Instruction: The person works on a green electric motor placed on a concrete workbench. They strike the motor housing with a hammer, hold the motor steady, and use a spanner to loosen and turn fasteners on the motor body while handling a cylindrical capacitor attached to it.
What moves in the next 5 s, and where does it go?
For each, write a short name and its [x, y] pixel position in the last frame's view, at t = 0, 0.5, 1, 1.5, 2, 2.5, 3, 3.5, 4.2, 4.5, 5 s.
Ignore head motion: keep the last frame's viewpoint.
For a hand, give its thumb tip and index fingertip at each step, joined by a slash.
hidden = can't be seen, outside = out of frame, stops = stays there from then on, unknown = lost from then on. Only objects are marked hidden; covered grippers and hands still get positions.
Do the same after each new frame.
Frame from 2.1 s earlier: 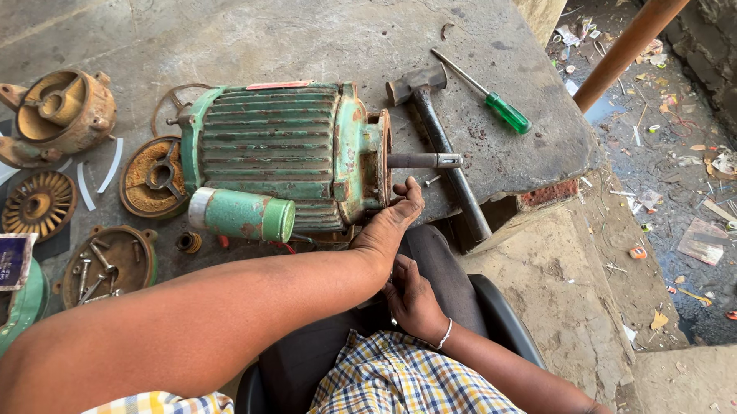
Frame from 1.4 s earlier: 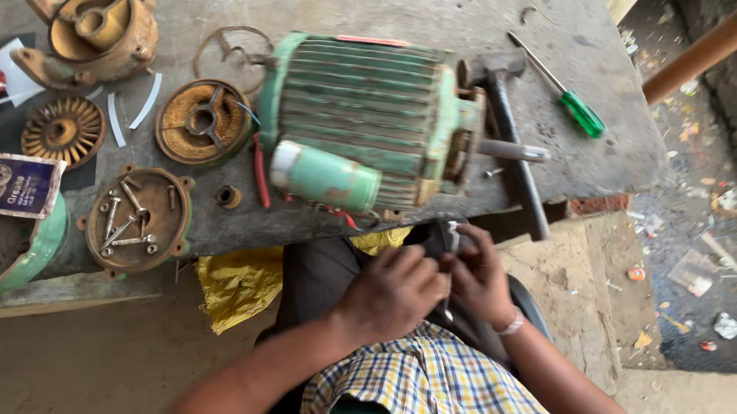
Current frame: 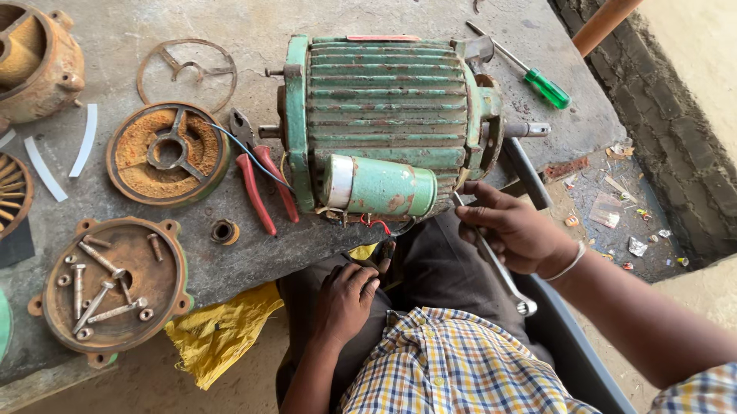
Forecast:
steel spanner: [493, 258] [494, 250] [457, 238] [432, 265] [432, 269] [446, 266] [435, 265] [437, 262] [435, 261] [437, 261] [430, 279]
left hand: [377, 281]/[374, 272] [378, 282]/[374, 273] [392, 282]/[391, 273] [442, 186]/[461, 158] [436, 191]/[447, 162] [435, 203]/[444, 169] [444, 191]/[456, 158] [444, 195]/[461, 156] [447, 195]/[463, 156] [447, 192]/[461, 155] [487, 186]/[486, 171]
right hand: [465, 209]/[451, 194] [462, 202]/[448, 200] [454, 236]/[469, 210] [432, 259]/[438, 235] [425, 264]/[431, 238] [436, 262]/[457, 233] [429, 259]/[436, 234] [431, 255]/[438, 229] [430, 255]/[437, 231] [431, 255]/[437, 230] [428, 257]/[434, 237]

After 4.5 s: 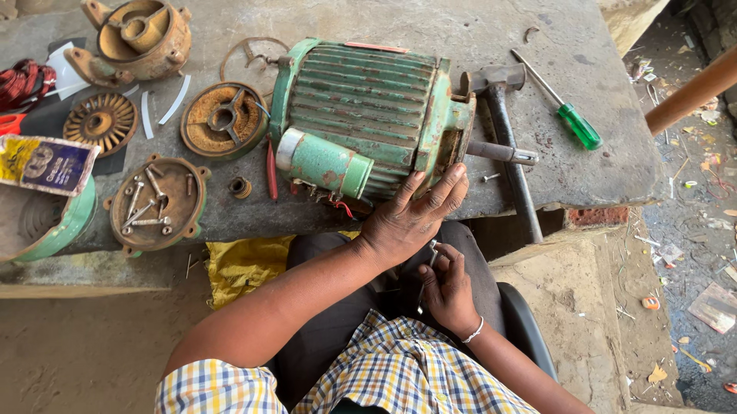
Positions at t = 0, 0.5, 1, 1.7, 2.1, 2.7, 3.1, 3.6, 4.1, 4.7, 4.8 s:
steel spanner: [427, 276] [421, 293] [432, 277] [445, 257] [431, 268] [428, 261] stops
left hand: [442, 207]/[459, 173] [491, 214]/[494, 198] [420, 277]/[422, 270] [205, 185]/[197, 160] [166, 142]/[171, 118] [459, 166]/[466, 154] [439, 158]/[448, 163] [434, 151]/[453, 143] [433, 163]/[441, 150] [447, 168]/[453, 139] [433, 152]/[447, 142]
right hand: [424, 268]/[436, 246] [426, 272]/[437, 255] [433, 270]/[441, 251] [454, 245]/[458, 231] [443, 252]/[447, 238] [434, 246]/[438, 238] stops

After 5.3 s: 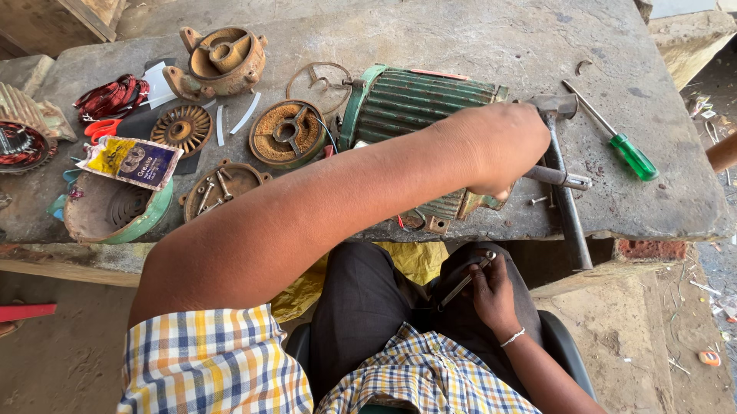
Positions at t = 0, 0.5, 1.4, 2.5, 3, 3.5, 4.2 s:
steel spanner: [464, 282] [465, 282] [467, 281] [474, 278] [482, 268] [457, 284] [459, 282]
left hand: [492, 189]/[498, 169] [489, 180]/[495, 167] [527, 157]/[528, 152] [242, 162]/[241, 158] [466, 294]/[482, 281] [476, 237]/[477, 225] [472, 232]/[472, 216]

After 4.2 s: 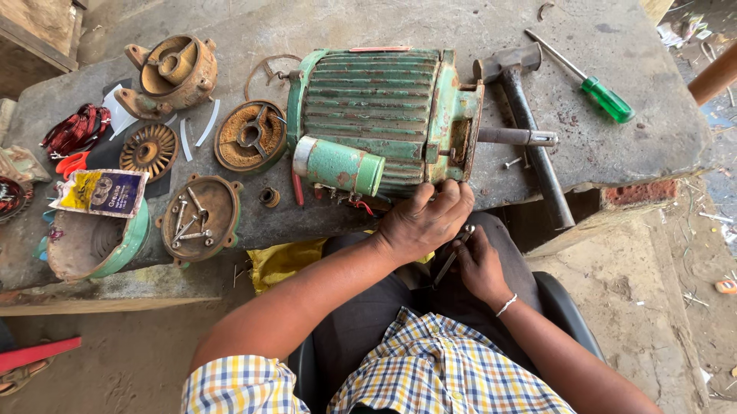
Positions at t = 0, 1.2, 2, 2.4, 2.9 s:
steel spanner: [453, 255] [465, 268] [469, 250] [473, 262] [495, 261]
left hand: [450, 205]/[447, 188] [357, 143]/[350, 131] [394, 69]/[388, 50] [384, 61]/[383, 44] [415, 281]/[424, 250]
right hand: [455, 242]/[461, 239] [462, 253]/[467, 226] [465, 226]/[479, 200] [471, 231]/[483, 204] [547, 256]/[542, 246]

